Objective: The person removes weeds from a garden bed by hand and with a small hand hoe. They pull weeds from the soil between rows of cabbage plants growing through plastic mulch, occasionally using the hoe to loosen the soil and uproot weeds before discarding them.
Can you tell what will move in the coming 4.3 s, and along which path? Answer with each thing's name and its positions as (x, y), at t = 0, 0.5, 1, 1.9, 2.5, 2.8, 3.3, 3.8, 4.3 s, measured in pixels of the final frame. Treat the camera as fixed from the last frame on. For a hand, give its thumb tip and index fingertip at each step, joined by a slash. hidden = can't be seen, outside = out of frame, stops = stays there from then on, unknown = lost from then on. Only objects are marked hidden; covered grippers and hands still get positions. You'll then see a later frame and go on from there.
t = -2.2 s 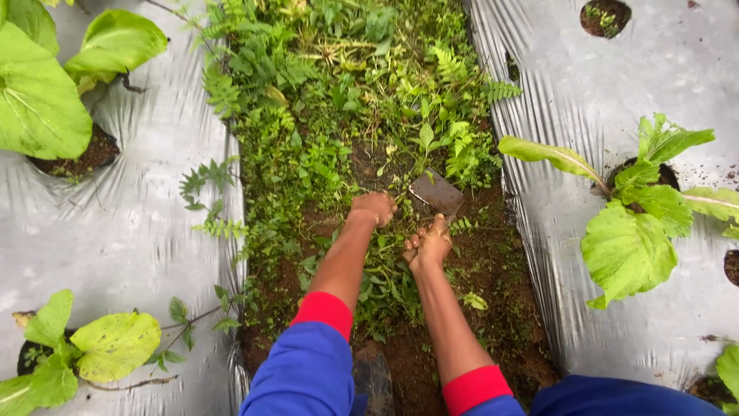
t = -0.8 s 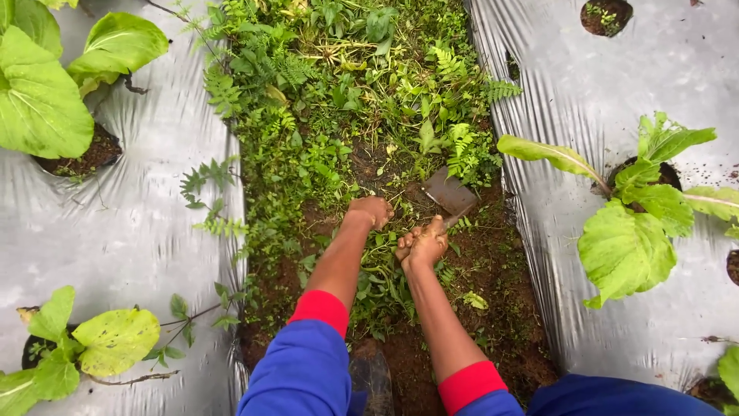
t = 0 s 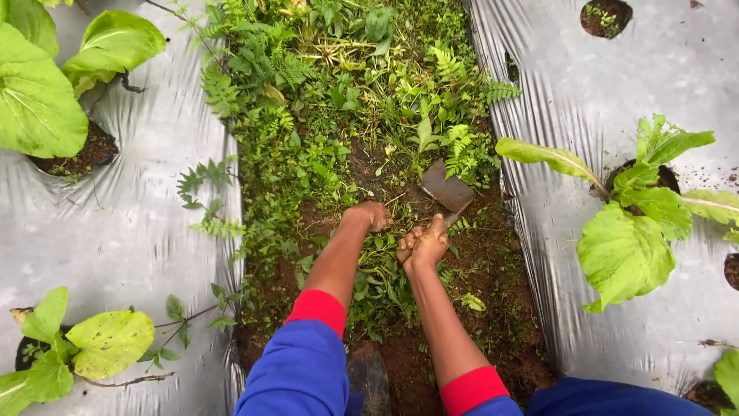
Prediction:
small hand hoe: (453, 196) (444, 194) (425, 183) (433, 212) (469, 190) (464, 185) (463, 183) (451, 183) (441, 179)
left hand: (378, 228)/(379, 221) (380, 225)/(375, 226) (376, 225)/(374, 224) (392, 224)/(390, 195) (419, 192)/(415, 177) (422, 182)/(420, 176) (413, 187)/(412, 184) (406, 188)/(409, 185) (401, 177)/(392, 171)
right hand: (438, 215)/(430, 225) (434, 212)/(426, 222) (414, 205)/(410, 217) (431, 239)/(426, 254) (446, 215)/(439, 225) (440, 212)/(434, 223) (449, 203)/(440, 213) (438, 204)/(432, 216) (431, 196)/(426, 209)

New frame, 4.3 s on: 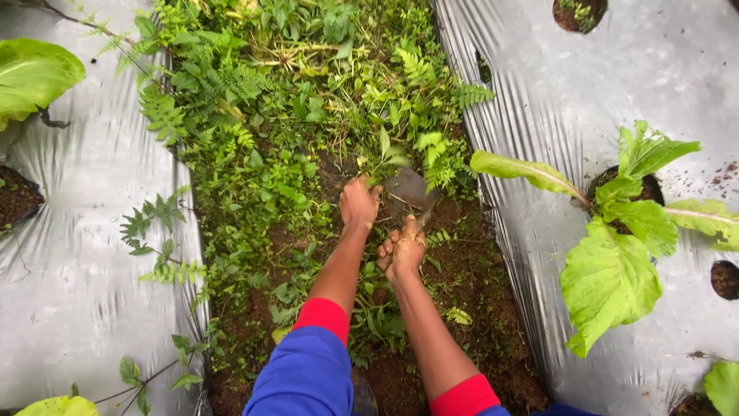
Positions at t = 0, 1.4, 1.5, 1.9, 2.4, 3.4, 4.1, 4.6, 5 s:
small hand hoe: (419, 196) (432, 197) (427, 198) (411, 200) (414, 210) (439, 183) (422, 167) (410, 167) (415, 169)
broad-leaved weed sprig: (386, 156) (380, 156) (380, 157) (372, 154) (358, 144) (373, 139) (363, 143) stops
left hand: (378, 190)/(368, 184) (372, 194)/(372, 190) (372, 196)/(372, 192) (368, 191)/(362, 192) (343, 172)/(344, 178) (386, 176)/(384, 169) (378, 187)/(379, 177) (379, 182)/(380, 181) (387, 184)/(386, 165)
right hand: (410, 216)/(406, 229) (417, 218)/(412, 231) (409, 218)/(403, 232) (404, 223)/(400, 235) (404, 232)/(399, 245) (415, 206)/(407, 216) (411, 193)/(404, 204) (403, 195)/(396, 205) (408, 190)/(403, 204)

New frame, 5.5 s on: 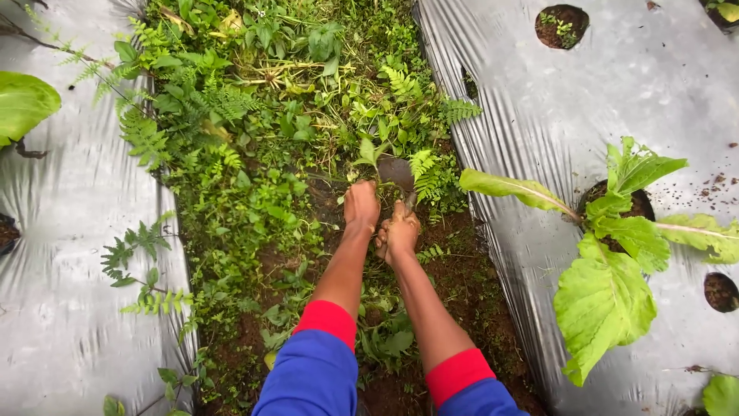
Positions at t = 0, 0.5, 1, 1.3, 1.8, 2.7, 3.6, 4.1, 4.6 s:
small hand hoe: (403, 183) (413, 177) (407, 180) (418, 177) (403, 179) (401, 182) (426, 176) (425, 173) (408, 179)
broad-leaved weed sprig: (369, 155) (387, 164) (386, 159) (382, 161) (381, 164) (367, 167) (311, 169) (350, 229) (354, 225)
left hand: (369, 199)/(372, 196) (363, 198)/(371, 197) (366, 201)/(370, 201) (367, 200)/(370, 203) (365, 201)/(369, 204) (355, 206)/(360, 209) (352, 199)/(340, 197) (341, 268)/(336, 266) (359, 228)/(331, 188)

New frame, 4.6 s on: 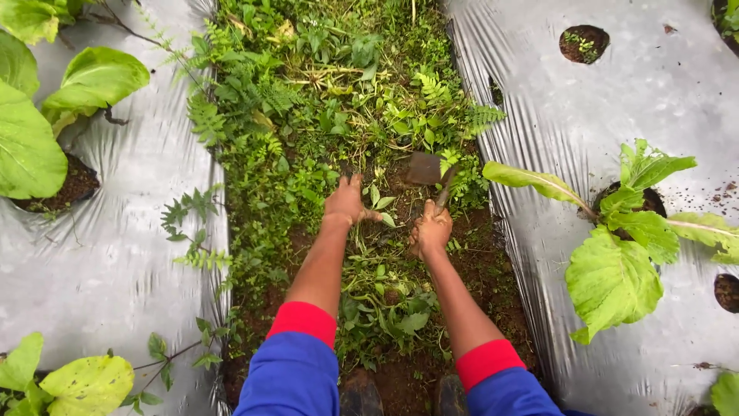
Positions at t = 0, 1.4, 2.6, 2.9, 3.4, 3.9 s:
small hand hoe: (433, 177) (420, 164) (426, 164) (425, 161) (431, 162) (409, 171)
left hand: (384, 219)/(361, 181) (390, 188)/(380, 174) (379, 190)/(378, 191) (376, 195)/(373, 197) (371, 201)/(371, 203) (375, 233)/(373, 228)
right hand: (431, 201)/(428, 213) (414, 190)/(416, 201) (416, 191)/(413, 203) (420, 187)/(418, 199) (422, 189)/(421, 203) (407, 193)/(407, 206)

